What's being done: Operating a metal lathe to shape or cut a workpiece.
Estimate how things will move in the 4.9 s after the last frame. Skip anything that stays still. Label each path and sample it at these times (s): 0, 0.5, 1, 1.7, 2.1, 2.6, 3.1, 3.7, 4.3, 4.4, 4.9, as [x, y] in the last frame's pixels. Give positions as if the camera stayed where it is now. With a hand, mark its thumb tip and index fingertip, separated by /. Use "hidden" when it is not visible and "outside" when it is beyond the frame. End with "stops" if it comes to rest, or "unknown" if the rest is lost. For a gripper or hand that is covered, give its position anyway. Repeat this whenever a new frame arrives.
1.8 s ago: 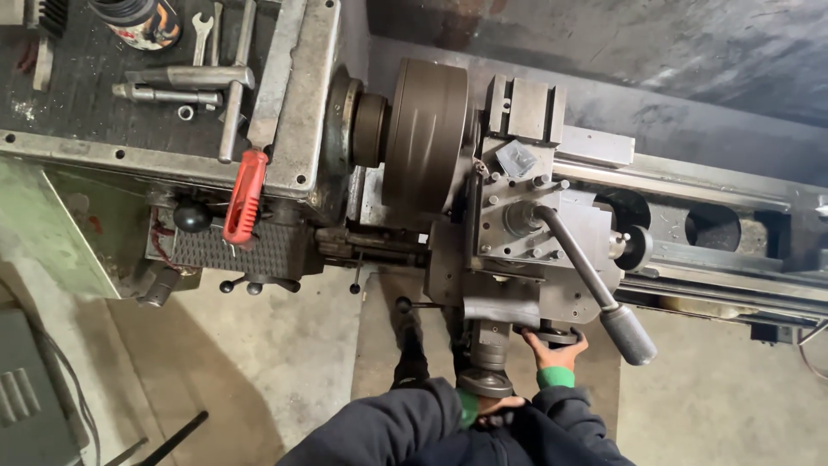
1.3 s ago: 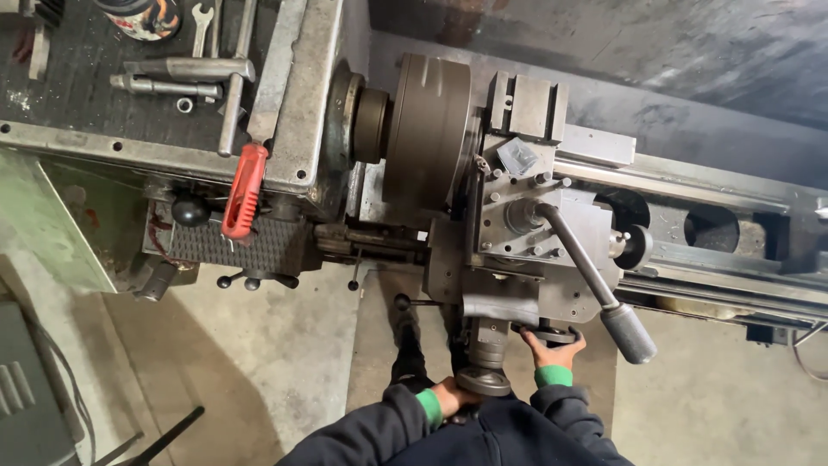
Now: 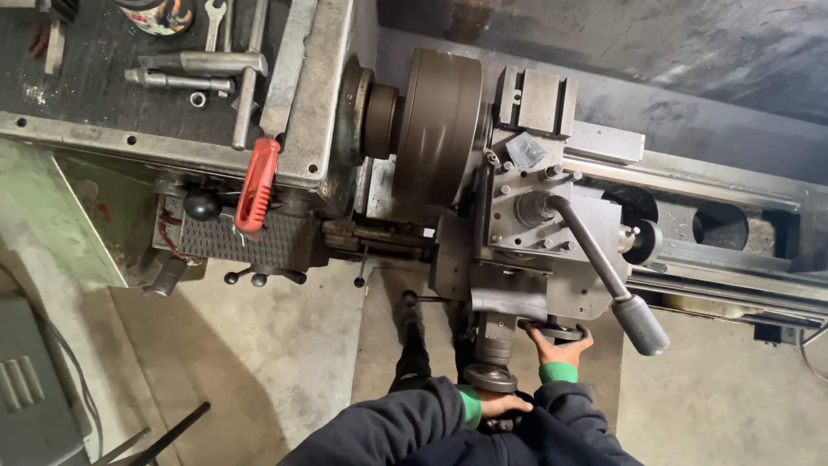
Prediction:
left hand: [533, 408]/[521, 425] [494, 398]/[492, 400] [496, 415]/[484, 422] [531, 418]/[522, 427] [493, 409]/[487, 420] [506, 395]/[500, 393] [532, 408]/[518, 419] [527, 415]/[519, 422] [526, 416]/[517, 425] [509, 415]/[510, 427] [495, 402]/[485, 405]

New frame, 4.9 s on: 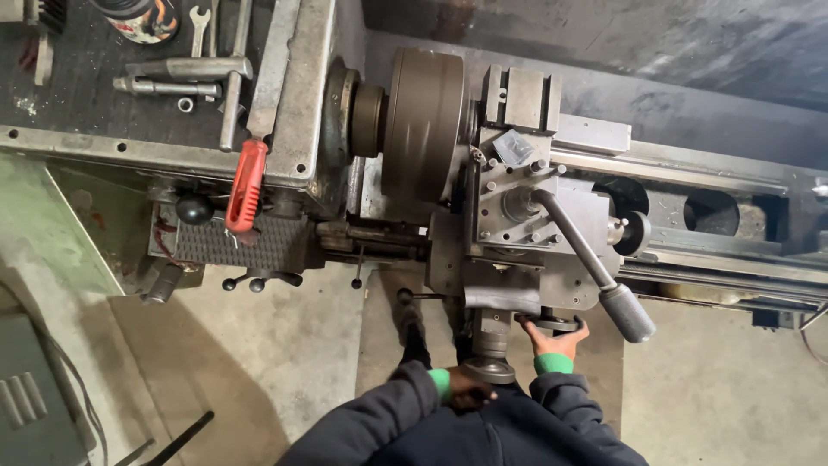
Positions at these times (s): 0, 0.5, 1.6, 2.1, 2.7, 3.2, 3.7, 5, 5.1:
silver cross-slide handwheel: [486, 370] [485, 373] [488, 374] [488, 377] [487, 375] [489, 377] [492, 373] [497, 392] [497, 392]
left hand: [495, 396]/[485, 399] [513, 396]/[509, 400] [511, 407]/[508, 416] [515, 402]/[509, 407] [520, 406]/[511, 410] [508, 398]/[500, 403] [500, 390]/[492, 393] [331, 338]/[311, 330] [325, 366]/[310, 360]
right hand: [525, 320]/[579, 316] [524, 320]/[580, 316] [525, 320]/[581, 317] [525, 321]/[583, 318] [525, 321]/[581, 319] [525, 324]/[586, 322] [527, 321]/[583, 319] [547, 195]/[520, 182] [531, 205]/[514, 200]

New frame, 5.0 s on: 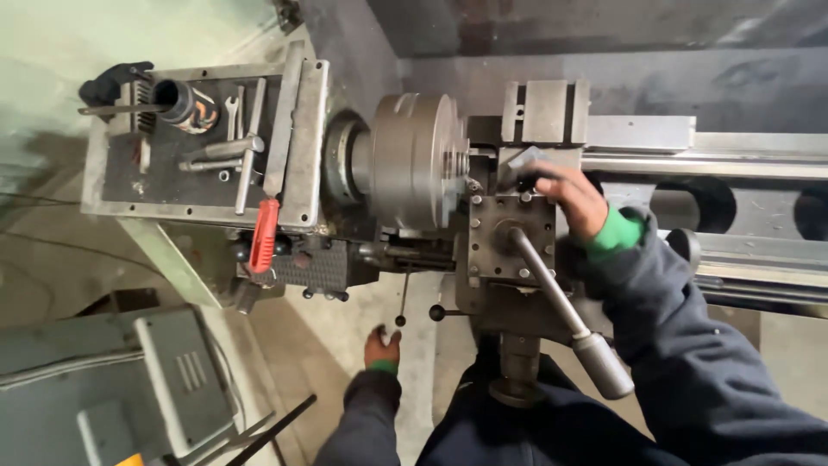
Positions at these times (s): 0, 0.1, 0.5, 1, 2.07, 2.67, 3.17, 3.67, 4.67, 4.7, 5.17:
T-handle chuck key: [251, 144] [251, 144] [251, 144] [251, 144] [251, 144] [251, 144] [302, 128] [327, 125] [411, 144] stops
small dark metal workpiece: [476, 153] [476, 153] [476, 153] [487, 161] hidden hidden hidden hidden [489, 167] [488, 165] [520, 144]
small curved metal shim: hidden [383, 358] hidden hidden [384, 377] [242, 236] hidden hidden hidden hidden hidden
left hand: [400, 331]/[383, 323] [397, 355]/[385, 349] [425, 397]/[428, 399] [414, 385]/[415, 390] [394, 367]/[398, 373] [234, 257]/[240, 245] [307, 140]/[270, 121] [347, 140]/[333, 106] [440, 162]/[418, 147] [442, 155]/[417, 142] [419, 133]/[402, 63]
right hand: [542, 187]/[516, 177] [520, 200]/[508, 196] [568, 163]/[529, 179] [525, 195]/[513, 175] [677, 254]/[681, 250] unknown

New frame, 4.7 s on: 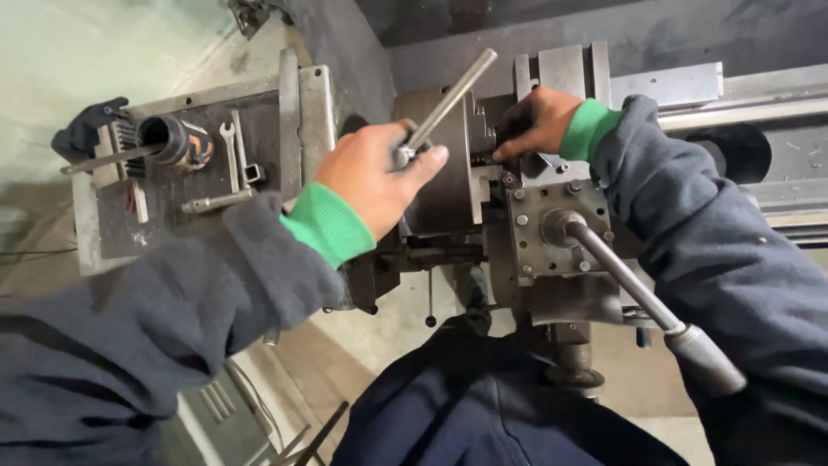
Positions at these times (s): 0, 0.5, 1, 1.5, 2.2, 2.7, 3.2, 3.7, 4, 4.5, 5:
T-handle chuck key: [405, 155] [417, 163] [408, 174] [405, 178] [389, 168] [397, 184] [411, 194] [404, 178] [406, 165] [391, 161] [394, 148]
small dark metal workpiece: [486, 159] [515, 132] [490, 168] [484, 168] [486, 167] [487, 172] [487, 173] [510, 141] [554, 126] [526, 141] [487, 144]
left hand: [449, 165]/[418, 153] [433, 153]/[401, 80] [450, 179]/[413, 111] [444, 193]/[403, 135] [388, 183]/[413, 144] [407, 194]/[407, 179] [430, 221]/[387, 133] [414, 190]/[437, 139] [453, 174]/[433, 168] [422, 187]/[409, 141] [425, 145]/[421, 103]
right hand: [498, 157]/[496, 138] [532, 135]/[516, 132] [508, 173]/[503, 159] [498, 174]/[501, 166] [503, 172]/[500, 165] [500, 175]/[502, 169] [502, 176]/[498, 168] [523, 154]/[514, 141] [565, 117]/[560, 112] [538, 139]/[529, 130] [502, 146]/[489, 127]

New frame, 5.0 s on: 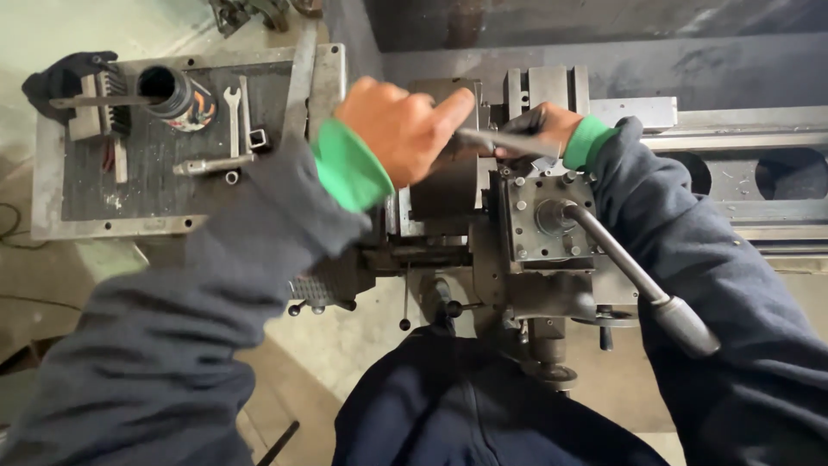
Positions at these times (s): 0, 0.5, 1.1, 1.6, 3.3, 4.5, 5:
T-handle chuck key: [433, 133] [440, 132] [443, 134] [442, 137] [157, 193] [137, 198] [137, 198]
left hand: [461, 135]/[462, 93] [475, 126]/[437, 143] [434, 145]/[447, 126] [462, 176]/[458, 148] [193, 206]/[180, 168] [486, 317]/[504, 327] [536, 356]/[551, 351]
right hand: [508, 155]/[494, 137] [498, 158]/[494, 150] [508, 149]/[496, 139] [520, 139]/[508, 134] [687, 205]/[689, 202] [640, 300]/[606, 305] [599, 302]/[615, 300]

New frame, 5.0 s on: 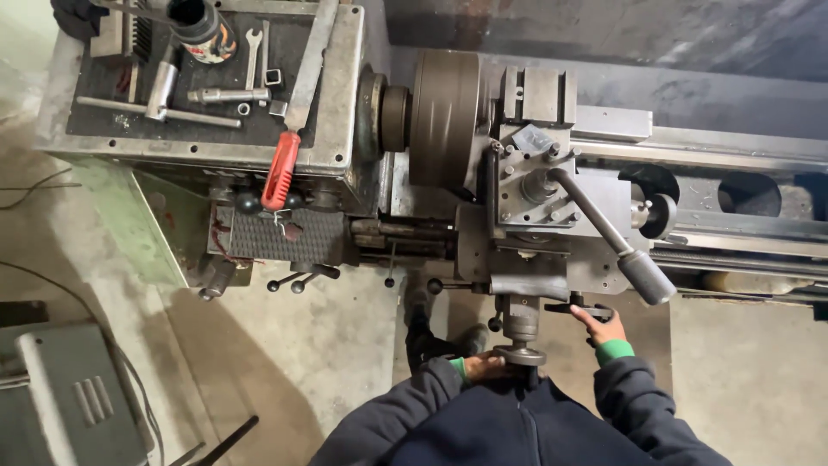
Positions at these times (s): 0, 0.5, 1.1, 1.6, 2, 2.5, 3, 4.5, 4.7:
silver cross-slide handwheel: [519, 355] [522, 351] [523, 352] [530, 350] [523, 353] [530, 350] [523, 354] [532, 351] [536, 348]
left hand: [510, 356]/[525, 354] [519, 366]/[527, 371] [547, 370]/[543, 383] [521, 384]/[532, 390] [549, 370]/[547, 381] [523, 392]/[529, 394] [540, 375]/[539, 377] [535, 379]/[534, 385] [515, 383]/[522, 386]

